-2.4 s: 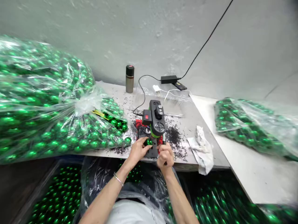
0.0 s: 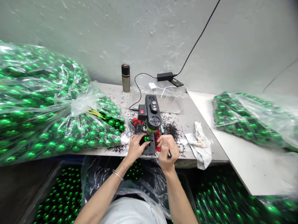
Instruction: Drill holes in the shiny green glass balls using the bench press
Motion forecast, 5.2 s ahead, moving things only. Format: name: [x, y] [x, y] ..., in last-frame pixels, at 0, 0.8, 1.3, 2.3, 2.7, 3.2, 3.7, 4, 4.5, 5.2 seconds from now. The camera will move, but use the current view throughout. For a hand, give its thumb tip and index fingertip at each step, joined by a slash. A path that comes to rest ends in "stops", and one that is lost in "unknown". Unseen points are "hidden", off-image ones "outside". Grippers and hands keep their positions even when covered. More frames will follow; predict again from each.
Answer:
drill press lever handle: [169, 154] [156, 156] [174, 149] [171, 152] [170, 152] [168, 156] [161, 157] [163, 158] [170, 152] [169, 153]
shiny green ball: [147, 139] [147, 140] [144, 146] hidden hidden hidden hidden hidden hidden hidden
shiny green ball: hidden hidden hidden [130, 131] [143, 137] [147, 139] [147, 139] [147, 140] hidden hidden
shiny green ball: hidden hidden hidden hidden [124, 134] [124, 134] [124, 134] [124, 134] [130, 135] [139, 136]
left hand: [148, 141]/[147, 135] [148, 142]/[147, 136] [146, 151]/[145, 142] [131, 129]/[132, 126] [146, 139]/[144, 134] [149, 141]/[148, 135] [150, 141]/[148, 136] [150, 141]/[148, 136] [131, 140]/[132, 134] [142, 138]/[141, 133]
right hand: [164, 141]/[158, 147] [156, 150]/[153, 153] [167, 135]/[161, 145] [164, 137]/[159, 146] [163, 138]/[159, 146] [163, 143]/[158, 150] [159, 150]/[154, 152] [160, 146]/[156, 151] [164, 138]/[158, 146] [163, 139]/[158, 146]

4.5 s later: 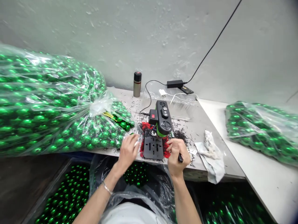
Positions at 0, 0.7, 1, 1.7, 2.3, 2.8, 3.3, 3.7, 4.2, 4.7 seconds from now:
drill press lever handle: [180, 158] [179, 159] [179, 160] [175, 162] [170, 164] [184, 154] [179, 158] [178, 159] [178, 159] [183, 155]
shiny green ball: [139, 138] [147, 140] [154, 143] [154, 145] [155, 145] [152, 148] hidden hidden hidden hidden
shiny green ball: hidden hidden hidden hidden hidden hidden hidden [136, 129] [143, 136] [151, 141]
left hand: [139, 143]/[140, 138] [150, 142]/[149, 137] [155, 145]/[156, 140] [155, 146]/[154, 141] [155, 146]/[155, 141] [153, 152]/[153, 144] [135, 129]/[132, 131] [141, 131]/[140, 127] [142, 133]/[143, 132] [154, 143]/[151, 138]
right hand: [174, 143]/[168, 151] [173, 145]/[167, 151] [173, 146]/[167, 152] [171, 151]/[165, 156] [168, 155]/[163, 157] [177, 141]/[170, 149] [174, 144]/[169, 152] [173, 145]/[167, 153] [173, 146]/[167, 153] [176, 140]/[171, 151]

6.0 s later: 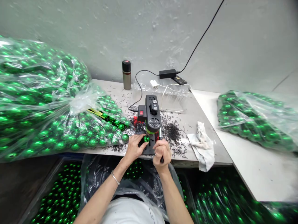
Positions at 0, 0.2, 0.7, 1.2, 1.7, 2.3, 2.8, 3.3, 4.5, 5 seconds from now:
drill press lever handle: [162, 160] [162, 160] [158, 158] [168, 157] [167, 157] [172, 154] [169, 156] [162, 160] [168, 157] [168, 157]
shiny green ball: [146, 139] [146, 139] [146, 139] [141, 153] hidden hidden hidden hidden hidden hidden
left hand: [147, 141]/[146, 135] [147, 141]/[146, 135] [147, 141]/[147, 135] [142, 154]/[141, 142] [122, 128]/[125, 125] [146, 139]/[145, 134] [147, 141]/[146, 135] [147, 142]/[147, 135] [131, 128]/[128, 129] [137, 130]/[136, 126]
right hand: [160, 148]/[155, 154] [160, 149]/[155, 154] [157, 151]/[153, 154] [164, 142]/[157, 149] [163, 144]/[157, 150] [166, 137]/[160, 147] [164, 142]/[158, 150] [160, 149]/[155, 154] [163, 142]/[158, 150] [162, 143]/[158, 151]

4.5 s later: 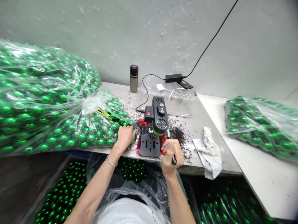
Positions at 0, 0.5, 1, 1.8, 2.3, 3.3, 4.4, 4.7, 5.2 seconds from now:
drill press lever handle: [174, 160] [174, 160] [174, 162] [173, 162] [171, 163] [179, 159] [173, 161] [177, 158] [180, 156]
shiny green ball: hidden [140, 132] [149, 141] [151, 141] [151, 143] [150, 149] hidden hidden hidden
shiny green ball: hidden hidden hidden hidden hidden hidden [135, 133] [143, 135] [140, 135]
left hand: [137, 130]/[133, 130] [143, 132]/[141, 128] [150, 144]/[150, 138] [153, 142]/[150, 143] [152, 144]/[151, 140] [150, 154]/[150, 144] [138, 135]/[139, 130] [145, 135]/[144, 132] [140, 133]/[138, 132]
right hand: [170, 145]/[164, 153] [169, 146]/[164, 154] [168, 147]/[164, 154] [168, 148]/[163, 154] [167, 151]/[161, 156] [172, 144]/[166, 153] [169, 146]/[163, 155] [172, 142]/[165, 151] [174, 139]/[167, 149]

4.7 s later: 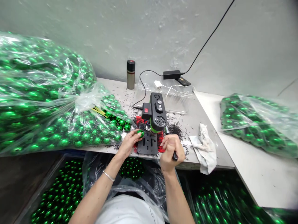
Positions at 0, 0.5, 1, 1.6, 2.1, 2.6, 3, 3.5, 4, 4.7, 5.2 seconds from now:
drill press lever handle: [175, 156] [178, 154] [179, 152] [176, 156] [165, 161] [165, 161] [174, 156] [172, 157] [171, 157] [171, 158] [165, 160]
shiny green ball: [141, 133] [137, 133] [146, 136] [149, 139] [149, 140] [149, 139] [143, 147] hidden hidden hidden hidden
shiny green ball: hidden hidden hidden hidden hidden hidden hidden hidden [141, 136] [148, 138] [149, 139]
left hand: [142, 133]/[142, 130] [137, 131]/[135, 130] [148, 138]/[147, 133] [150, 141]/[149, 136] [150, 142]/[149, 136] [150, 140]/[149, 136] [141, 145]/[139, 135] [131, 129]/[127, 124] [141, 133]/[141, 132] [150, 141]/[149, 135] [151, 141]/[149, 136]
right hand: [170, 140]/[163, 149] [172, 137]/[165, 147] [174, 134]/[166, 146] [170, 140]/[164, 149] [164, 152]/[157, 154] [165, 149]/[159, 154] [170, 140]/[163, 148] [168, 142]/[161, 146] [167, 143]/[161, 149] [167, 144]/[160, 149] [163, 150]/[157, 154]

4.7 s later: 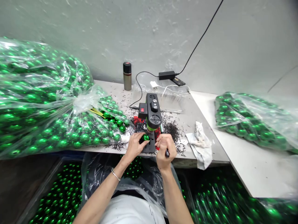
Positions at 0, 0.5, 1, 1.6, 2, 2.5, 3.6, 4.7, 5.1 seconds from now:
drill press lever handle: [167, 153] [162, 156] [160, 155] [171, 147] [167, 151] [170, 149] [162, 156] [168, 153] [166, 154]
shiny green ball: [146, 137] [147, 137] [146, 137] [143, 147] hidden hidden hidden hidden hidden
shiny green ball: hidden hidden hidden hidden hidden [136, 135] [147, 138] [143, 165] hidden
left hand: [147, 139]/[147, 134] [148, 140]/[147, 134] [148, 140]/[147, 135] [145, 148]/[142, 137] [126, 131]/[127, 126] [140, 136]/[139, 132] [148, 141]/[147, 135] [140, 155]/[141, 142] [130, 123]/[129, 123]
right hand: [162, 140]/[157, 145] [159, 147]/[154, 151] [159, 147]/[154, 150] [166, 133]/[159, 140] [163, 137]/[157, 143] [164, 135]/[158, 143] [159, 146]/[154, 150] [164, 139]/[158, 147] [163, 140]/[157, 147]

